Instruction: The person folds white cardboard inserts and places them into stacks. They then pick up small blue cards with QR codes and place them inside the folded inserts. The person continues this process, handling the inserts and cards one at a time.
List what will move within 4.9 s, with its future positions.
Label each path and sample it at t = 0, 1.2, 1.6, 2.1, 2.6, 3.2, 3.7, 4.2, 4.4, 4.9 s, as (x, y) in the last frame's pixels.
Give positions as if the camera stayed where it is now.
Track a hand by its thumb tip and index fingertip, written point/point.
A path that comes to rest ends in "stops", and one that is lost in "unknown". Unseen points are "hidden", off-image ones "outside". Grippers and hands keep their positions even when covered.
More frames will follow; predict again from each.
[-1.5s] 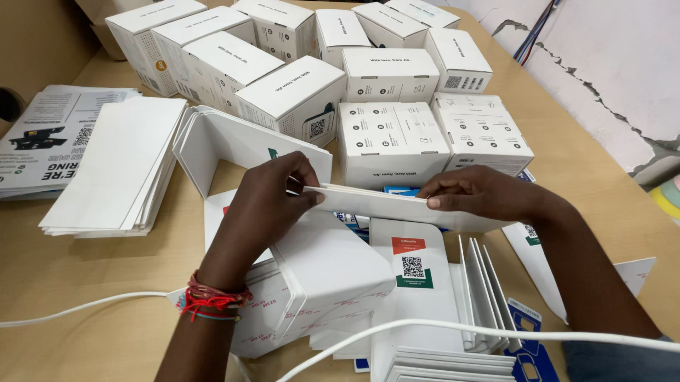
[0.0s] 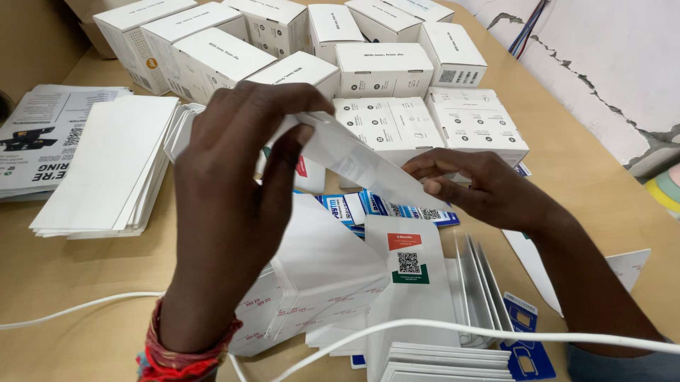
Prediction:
bunch of flat white cards: (361, 161) (435, 130) (439, 131) (453, 132) (494, 104) (460, 149) (404, 133) (147, 171) (84, 134) (70, 146)
left hand: (298, 127)/(311, 112) (362, 197)/(369, 149) (379, 198)/(367, 143) (377, 208)/(364, 158) (402, 218)/(382, 159) (396, 216)/(373, 154) (302, 119)/(264, 51) (65, 196)/(99, 159) (18, 178)/(36, 150) (60, 187)/(58, 168)
right hand: (426, 187)/(407, 177) (401, 212)/(398, 170) (398, 206)/(396, 172) (404, 200)/(404, 172) (431, 173)/(450, 140) (410, 237)/(411, 194) (388, 207)/(393, 185) (259, 108)/(242, 85) (191, 79)/(182, 67) (148, 183)/(116, 159)

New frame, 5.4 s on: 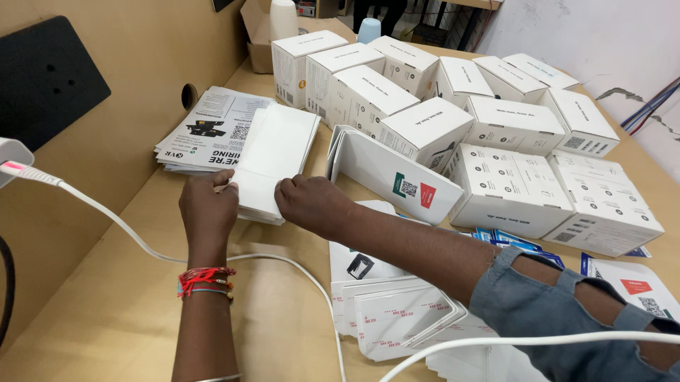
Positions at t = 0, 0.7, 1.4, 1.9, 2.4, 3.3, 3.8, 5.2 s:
folded white QR inserts: (388, 177) (388, 177) (388, 177) (387, 176) (390, 179) (404, 192) (405, 189) (204, 124)
left hand: (235, 182)/(230, 168) (295, 214)/(229, 180) (336, 190)/(328, 155) (330, 191)/(329, 164) (341, 194)/(334, 169) (349, 203)/(342, 186) (347, 202)/(337, 205) (158, 172)/(169, 162)
right hand: (302, 207)/(293, 192) (295, 172)/(286, 137) (411, 185)/(402, 168) (429, 194)/(418, 180) (424, 196)/(423, 170) (440, 184)/(438, 177) (440, 171)/(449, 174) (244, 153)/(260, 128)

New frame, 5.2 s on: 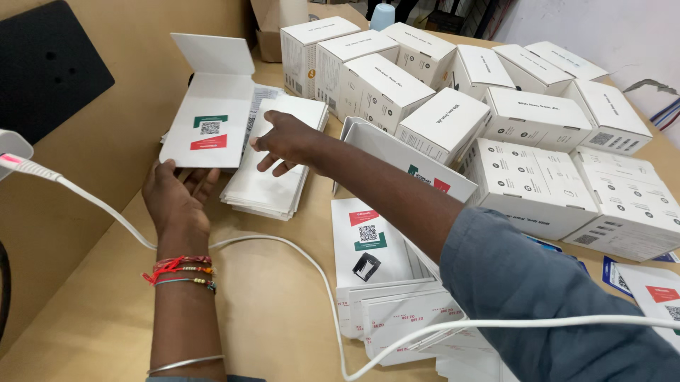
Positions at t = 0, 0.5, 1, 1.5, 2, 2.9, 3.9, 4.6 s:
folded white QR inserts: (212, 111) (216, 119) (219, 117) (223, 122) stops
folded white QR inserts: (398, 161) (398, 161) (398, 161) (418, 168) (415, 173) (413, 173) (413, 108) (200, 106)
left hand: (167, 161)/(177, 150) (172, 155)/(174, 150) (204, 158)/(191, 138) (355, 159)/(329, 139) (336, 169)/(327, 169) (344, 190)/(333, 192) (416, 180)/(405, 198) (144, 134)/(158, 151)
right hand: (253, 142)/(270, 117) (287, 154)/(285, 138) (392, 107)/(386, 106) (448, 178)/(449, 168) (445, 189)/(450, 176) (457, 191)/(466, 188) (454, 139)/(433, 155) (370, 227)/(372, 233)

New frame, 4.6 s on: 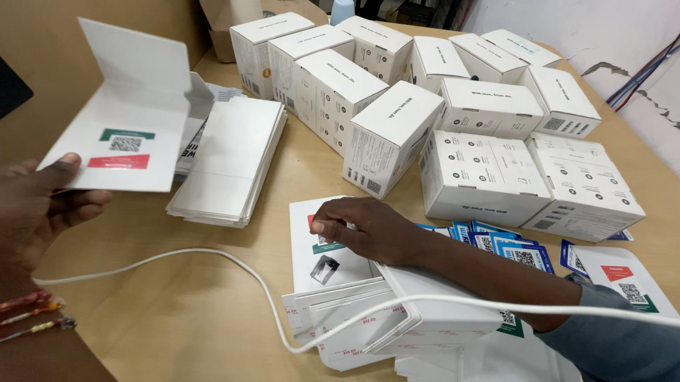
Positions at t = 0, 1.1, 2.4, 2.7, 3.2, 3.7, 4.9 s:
folded white QR inserts: (127, 117) (149, 139) (162, 137) stops
folded white QR inserts: (436, 297) (436, 297) (436, 297) (457, 295) (495, 291) (500, 270) (506, 214)
left hand: (73, 150)/(94, 167) (121, 196)/(115, 189) (256, 178)/(254, 170) (382, 290)/(416, 262) (466, 262)/(474, 247) (468, 258)/(481, 240) (432, 174)/(435, 147)
right hand: (317, 228)/(324, 234) (326, 229)/(330, 241) (327, 236)/(331, 236) (377, 208)/(365, 205) (492, 234)/(459, 230) (500, 266)/(455, 222) (438, 290)/(477, 138)

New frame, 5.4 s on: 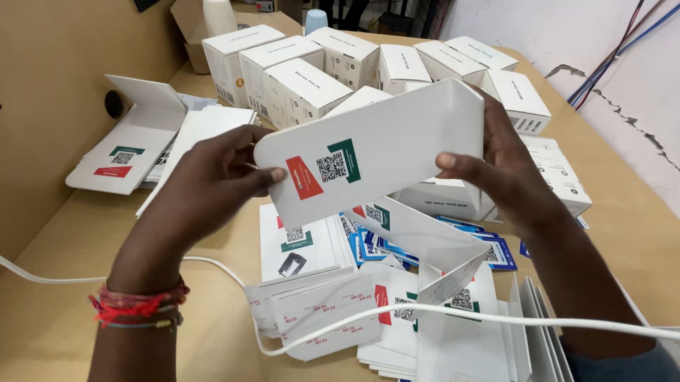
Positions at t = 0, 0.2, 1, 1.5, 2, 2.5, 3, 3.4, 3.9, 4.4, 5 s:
folded white QR inserts: (372, 154) (313, 120) (108, 154) (111, 146) (112, 139) (134, 132) stops
folded white QR insert: (420, 239) (420, 239) (420, 239) (420, 239) (420, 239) (412, 227) (400, 218) (390, 224) (402, 229) (448, 242) (456, 266)
folded QR insert with black mark: (294, 253) (294, 253) (294, 253) (294, 253) (294, 253) (294, 253) (296, 232) (302, 238) (296, 226) (379, 186) (381, 193)
left hand: (284, 169)/(283, 144) (222, 140)/(228, 135) (60, 202)/(63, 207) (83, 195)/(68, 189) (86, 188)/(59, 190) (155, 147)/(148, 145) (338, 286)/(325, 281) (334, 251)/(327, 242) (313, 177)/(294, 188) (427, 230)/(417, 211) (360, 175)/(356, 153)
right hand: (440, 161)/(458, 85) (392, 114)/(409, 58) (219, 256)/(200, 201) (220, 262)/(196, 205) (225, 261)/(195, 205) (334, 226)/(319, 178) (418, 246)/(391, 212) (412, 240)/(386, 220) (407, 207)/(397, 226) (431, 169)/(404, 203) (429, 201)/(415, 138)

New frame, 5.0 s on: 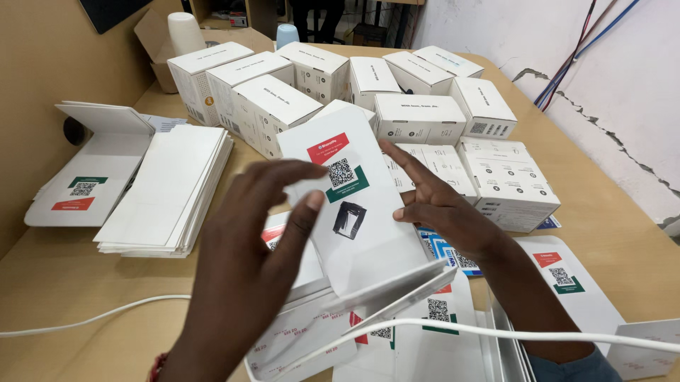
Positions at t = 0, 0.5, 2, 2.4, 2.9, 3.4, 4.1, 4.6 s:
folded QR insert with black mark: (351, 212) (355, 239) (319, 229) (315, 219) (103, 127) (94, 171) (102, 171) (106, 169)
folded white QR insert: (297, 276) (297, 276) (297, 276) (297, 276) (297, 276) (254, 281) (212, 274) (214, 276)
left hand: (318, 201)/(316, 178) (282, 191)/(285, 196) (257, 263)/(250, 257) (251, 247)/(248, 246) (82, 200)/(90, 195) (72, 222)/(74, 218) (78, 220)/(67, 205) (79, 224)/(57, 213)
right hand: (401, 217)/(385, 153) (402, 211)/(371, 189) (377, 276)/(364, 198) (375, 243)/(384, 155) (359, 250)/(348, 194) (276, 325)/(257, 302) (237, 311)/(222, 293) (242, 303)/(221, 293)

